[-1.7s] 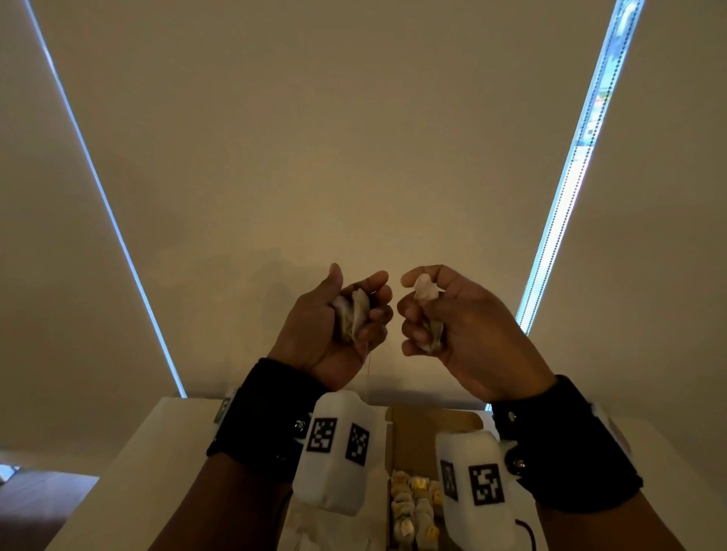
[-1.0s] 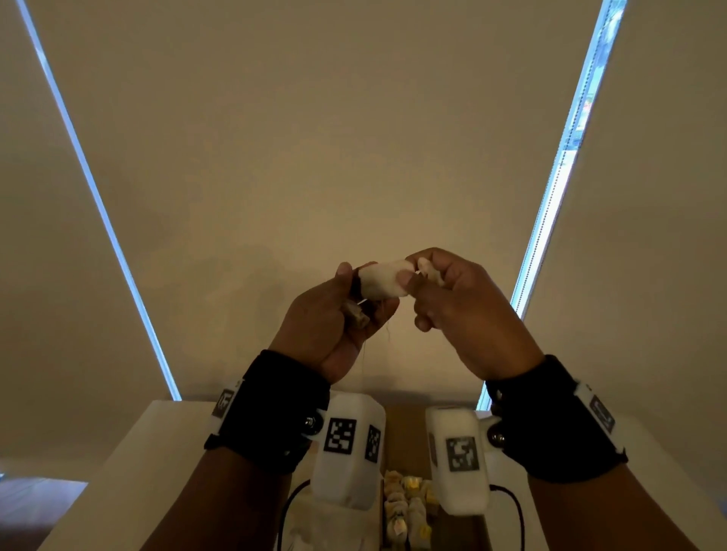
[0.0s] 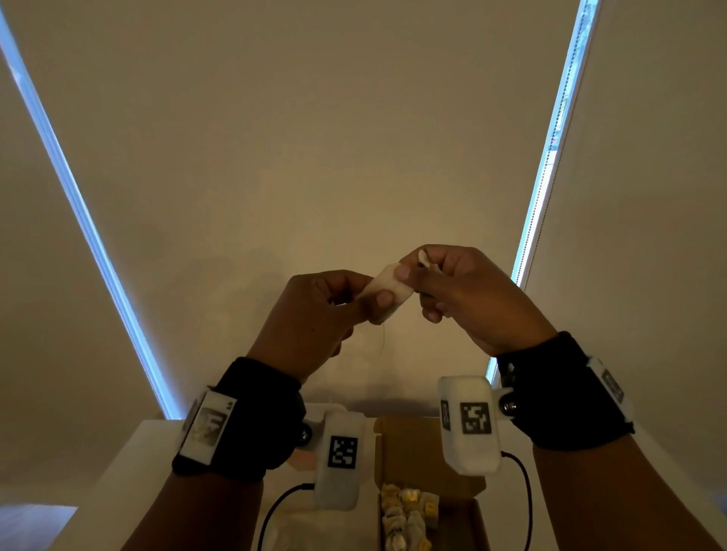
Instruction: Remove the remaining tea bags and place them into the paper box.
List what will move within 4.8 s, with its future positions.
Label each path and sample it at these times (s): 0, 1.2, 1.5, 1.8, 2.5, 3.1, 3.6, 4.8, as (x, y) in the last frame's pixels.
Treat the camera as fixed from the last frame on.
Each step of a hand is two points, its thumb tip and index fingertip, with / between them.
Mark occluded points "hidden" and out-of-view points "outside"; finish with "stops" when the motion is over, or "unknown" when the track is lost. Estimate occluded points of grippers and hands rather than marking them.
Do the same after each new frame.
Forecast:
white tea bags with yellow tag: (389, 291) (380, 259) (377, 259) (390, 268) (397, 274) (405, 284) (368, 281) (359, 272)
left hand: (384, 290)/(383, 294) (372, 281)/(382, 274) (367, 280)/(378, 278) (369, 276)/(379, 270) (400, 290)/(403, 288) (364, 286)/(383, 281) (358, 283)/(365, 265) (345, 263)/(355, 255)
right hand: (400, 267)/(393, 281) (425, 223)/(405, 223) (436, 261)/(433, 236) (401, 274)/(408, 246) (399, 276)/(406, 252) (415, 259)/(407, 263) (383, 315)/(364, 303) (388, 259)/(378, 284)

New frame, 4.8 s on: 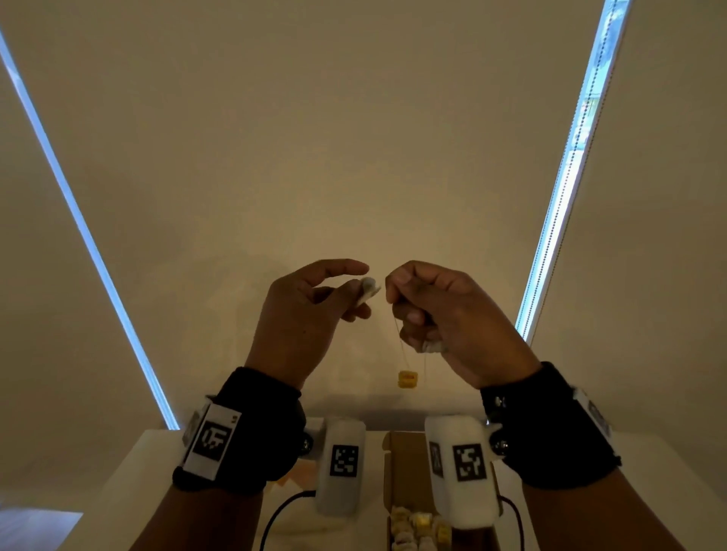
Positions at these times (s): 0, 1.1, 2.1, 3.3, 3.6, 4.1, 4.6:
white tea bags with yellow tag: (369, 290) (376, 311) (373, 265) (383, 301) (386, 294) (392, 263) (396, 265)
left hand: (354, 279)/(364, 269) (376, 280)/(380, 291) (359, 235)/(367, 242) (384, 269)/(385, 284) (376, 261)/(393, 271) (370, 248)/(389, 257) (390, 288)/(398, 258)
right hand: (402, 275)/(391, 304) (404, 266)/(387, 299) (379, 339)/(368, 368) (405, 283)/(385, 289) (400, 282)/(386, 282) (396, 271)/(403, 283) (412, 263)/(396, 266)

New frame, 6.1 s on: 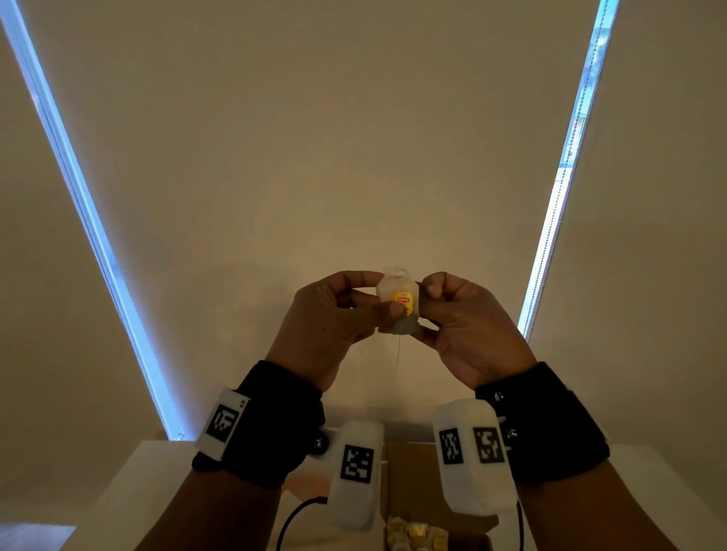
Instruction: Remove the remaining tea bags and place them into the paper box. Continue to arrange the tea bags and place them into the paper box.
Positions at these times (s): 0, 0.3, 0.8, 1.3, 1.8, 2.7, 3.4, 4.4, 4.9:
white tea bags with yellow tag: (399, 302) (393, 301) (410, 330) (445, 402) (446, 544) outside outside stops
left hand: (400, 305)/(387, 279) (392, 299)/(374, 279) (413, 326)/(408, 312) (445, 419)/(455, 397) outside/(457, 550) outside/(431, 549) outside outside outside
right hand: (407, 301)/(431, 300) (415, 292)/(406, 281) (415, 349)/(407, 306) (451, 421)/(449, 379) outside/(451, 534) outside/(451, 547) outside outside unknown

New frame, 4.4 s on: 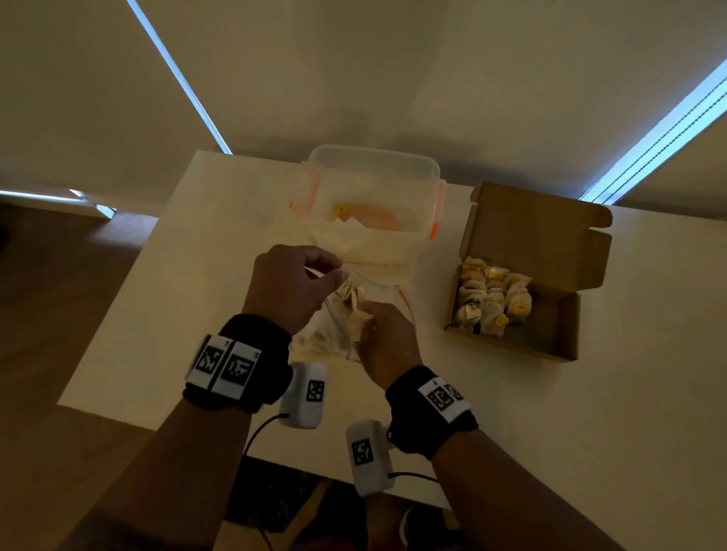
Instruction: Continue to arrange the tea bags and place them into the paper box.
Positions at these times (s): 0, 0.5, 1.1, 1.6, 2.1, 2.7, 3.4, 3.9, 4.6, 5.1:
clear plastic zip bag: (346, 318) (351, 324) (336, 320) (347, 325) (542, 387) stops
tangled tea bags with yellow and green tags: hidden hidden hidden (373, 312) (478, 188) hidden hidden hidden hidden hidden
left hand: (344, 270)/(339, 266) (361, 286)/(355, 282) (342, 278)/(342, 277) (337, 271)/(337, 274) (399, 181)/(407, 203) unknown

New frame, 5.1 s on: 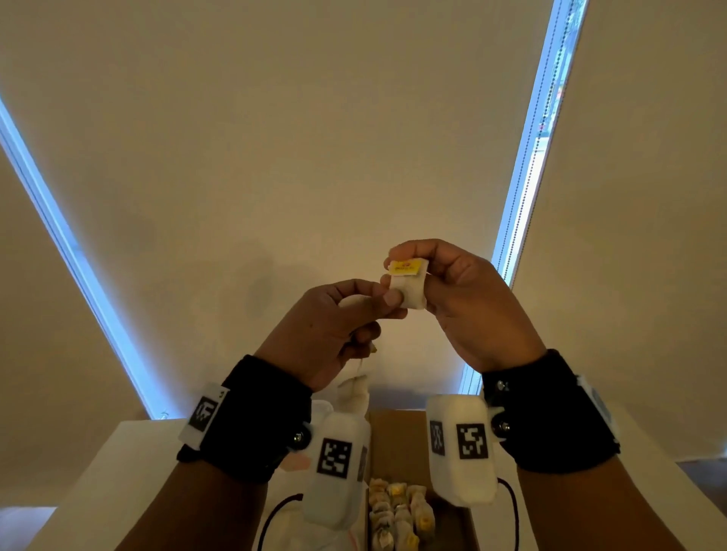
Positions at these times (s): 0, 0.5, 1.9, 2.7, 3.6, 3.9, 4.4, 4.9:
tangled tea bags with yellow and green tags: (406, 285) (404, 266) (359, 302) (364, 300) (356, 302) (343, 304) (362, 306) (361, 301)
left hand: (392, 298)/(395, 303) (384, 276)/(388, 289) (337, 306)/(362, 284) (345, 299)/(353, 300) (364, 288)/(382, 311) (354, 275)/(362, 289) (360, 311)/(359, 293) (357, 306)/(358, 284)
right hand: (412, 280)/(394, 254) (411, 253)/(402, 248) (433, 266)/(423, 274) (420, 250)/(412, 262) (390, 265)/(385, 282) (371, 308)/(369, 331) (391, 301)/(395, 314) (430, 264)/(422, 267)

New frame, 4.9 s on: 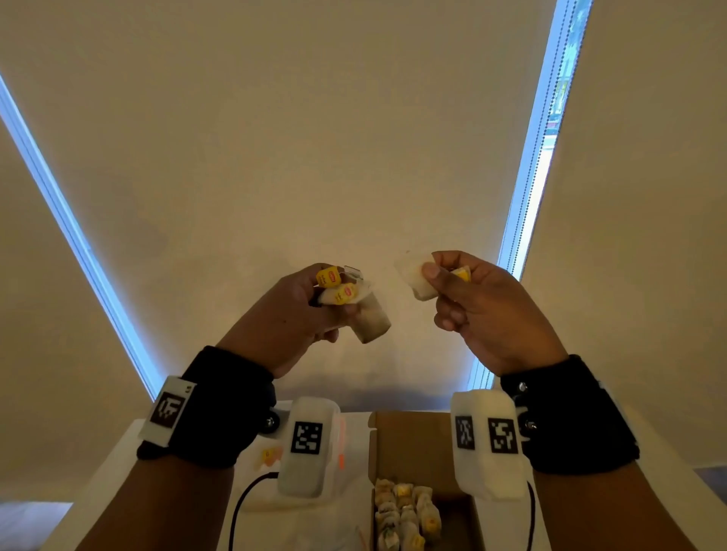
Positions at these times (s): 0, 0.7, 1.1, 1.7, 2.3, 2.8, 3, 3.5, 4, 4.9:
tangled tea bags with yellow and green tags: (361, 302) (375, 298) (378, 299) (384, 303) (404, 291) (405, 289) (404, 286) (406, 280) (396, 280) (405, 276)
left hand: (357, 308)/(359, 286) (363, 286)/(369, 278) (368, 291)/(366, 296) (364, 267)/(370, 282) (361, 322)/(372, 317) (372, 311)/(385, 315) (372, 300)/(380, 303) (374, 289)/(383, 293) (384, 276)/(386, 279) (357, 303)/(364, 281)
right hand: (430, 266)/(422, 269) (400, 291)/(398, 293) (401, 294)/(393, 295) (385, 294)/(385, 299) (439, 256)/(430, 256) (428, 260)/(414, 251) (430, 260)/(413, 253) (423, 261)/(413, 249) (411, 265)/(404, 264) (443, 258)/(454, 256)

